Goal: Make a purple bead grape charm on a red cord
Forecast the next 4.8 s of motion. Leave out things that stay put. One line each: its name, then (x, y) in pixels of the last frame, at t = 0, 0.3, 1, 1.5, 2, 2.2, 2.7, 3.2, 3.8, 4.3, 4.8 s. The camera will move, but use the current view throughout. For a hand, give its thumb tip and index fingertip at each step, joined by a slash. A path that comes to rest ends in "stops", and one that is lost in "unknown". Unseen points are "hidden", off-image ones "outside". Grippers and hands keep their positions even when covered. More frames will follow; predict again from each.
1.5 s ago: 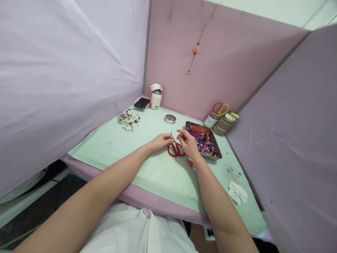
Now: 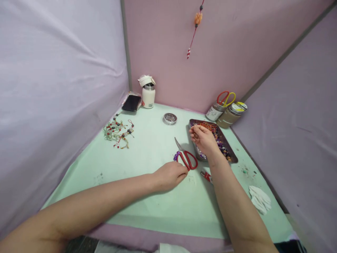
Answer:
four purple beads on clear thread: (176, 156) (184, 162) (185, 160) (161, 150) (163, 155) (166, 154) (165, 157) (165, 158) (164, 158) (166, 158) (169, 159)
left hand: (186, 174)/(185, 178) (185, 173)/(184, 178) (182, 164)/(183, 168) (159, 143)/(158, 144) (167, 147)/(167, 145) (169, 149)/(169, 147) (168, 150)/(166, 148) (169, 153)/(167, 149) (168, 152)/(167, 149) (169, 153)/(167, 150) (171, 156)/(170, 153)
right hand: (193, 126)/(192, 129) (211, 122)/(210, 124) (245, 125)/(243, 128) (252, 131)/(250, 132) (182, 144)/(180, 143) (178, 147)/(175, 147) (183, 148)/(181, 149) (183, 149)/(181, 151) (182, 149)/(181, 151) (180, 150)/(179, 152) (176, 152)/(174, 155)

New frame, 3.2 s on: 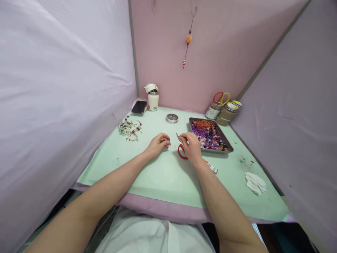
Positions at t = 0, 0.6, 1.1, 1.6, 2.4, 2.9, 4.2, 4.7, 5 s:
left hand: (170, 142)/(169, 139) (169, 141)/(169, 139) (170, 142)/(169, 140) (172, 144)/(171, 142) (174, 144)/(172, 144) (171, 145)/(172, 140) (163, 140)/(166, 139) (167, 143)/(168, 139) (168, 140)/(167, 140)
right hand: (181, 137)/(179, 139) (180, 137)/(180, 139) (179, 138)/(178, 140) (176, 141)/(175, 144) (175, 141)/(172, 143) (177, 140)/(175, 143) (178, 137)/(177, 139) (176, 139)/(175, 141) (175, 141)/(173, 142)

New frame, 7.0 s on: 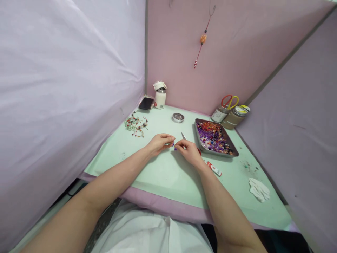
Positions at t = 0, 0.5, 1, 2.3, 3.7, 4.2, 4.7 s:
four purple beads on clear thread: (174, 147) (174, 146) (173, 143) (180, 145) (176, 161) (175, 165) (173, 158)
left hand: (176, 139)/(174, 139) (176, 137)/(175, 138) (185, 126)/(182, 126) (203, 98)/(194, 99) (191, 114)/(188, 116) (184, 115)/(180, 117) (187, 115)/(184, 116)
right hand: (177, 146)/(175, 148) (176, 145)/(176, 144) (176, 150)/(176, 143) (180, 141)/(177, 143) (175, 157)/(173, 159) (172, 159)/(175, 164) (174, 158)/(172, 154)

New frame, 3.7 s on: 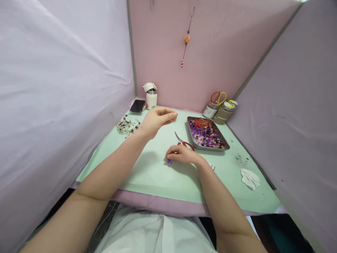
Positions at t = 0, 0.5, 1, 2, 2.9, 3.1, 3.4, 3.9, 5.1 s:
left hand: (178, 114)/(176, 116) (171, 116)/(169, 117) (176, 115)/(174, 116) (176, 131)/(175, 133) (180, 130)/(179, 132) (180, 132)/(178, 134) (178, 132)/(178, 135) (176, 132)/(175, 135) (178, 132)/(179, 136)
right hand: (168, 156)/(167, 158) (166, 159)/(170, 164) (168, 158)/(166, 154) (180, 125)/(179, 128) (179, 128)/(177, 129) (179, 130)/(178, 132) stops

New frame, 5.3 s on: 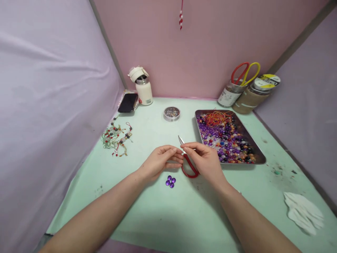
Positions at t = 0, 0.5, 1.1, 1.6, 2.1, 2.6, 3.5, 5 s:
left hand: (180, 148)/(182, 153) (185, 147)/(184, 150) (180, 135)/(179, 137) (175, 132)/(172, 133) (176, 133)/(172, 134) (180, 137)/(178, 140) stops
right hand: (185, 147)/(182, 148) (186, 141)/(183, 144) (176, 143)/(177, 143) (176, 138)/(178, 142) (179, 135)/(180, 138) (181, 135)/(182, 137) (179, 137)/(180, 140) (191, 135)/(191, 131)

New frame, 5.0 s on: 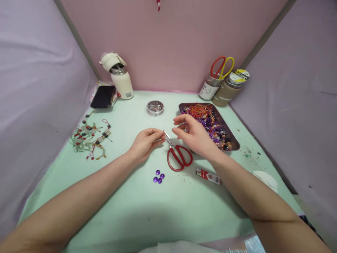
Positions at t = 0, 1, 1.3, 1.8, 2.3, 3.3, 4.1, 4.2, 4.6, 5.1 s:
red and white glue tube: (208, 176) (162, 132) (170, 137) stops
single purple bead: hidden hidden hidden hidden hidden (162, 125) (163, 126) (162, 126) (162, 127) (161, 135)
right hand: (175, 130)/(174, 125) (166, 131)/(165, 132) (180, 124)/(179, 125) (201, 120)/(196, 123) (198, 121)/(195, 121) (162, 127)/(163, 124) (163, 127)/(161, 124) (163, 127)/(161, 124) (162, 129)/(160, 125) (160, 137)/(160, 135)

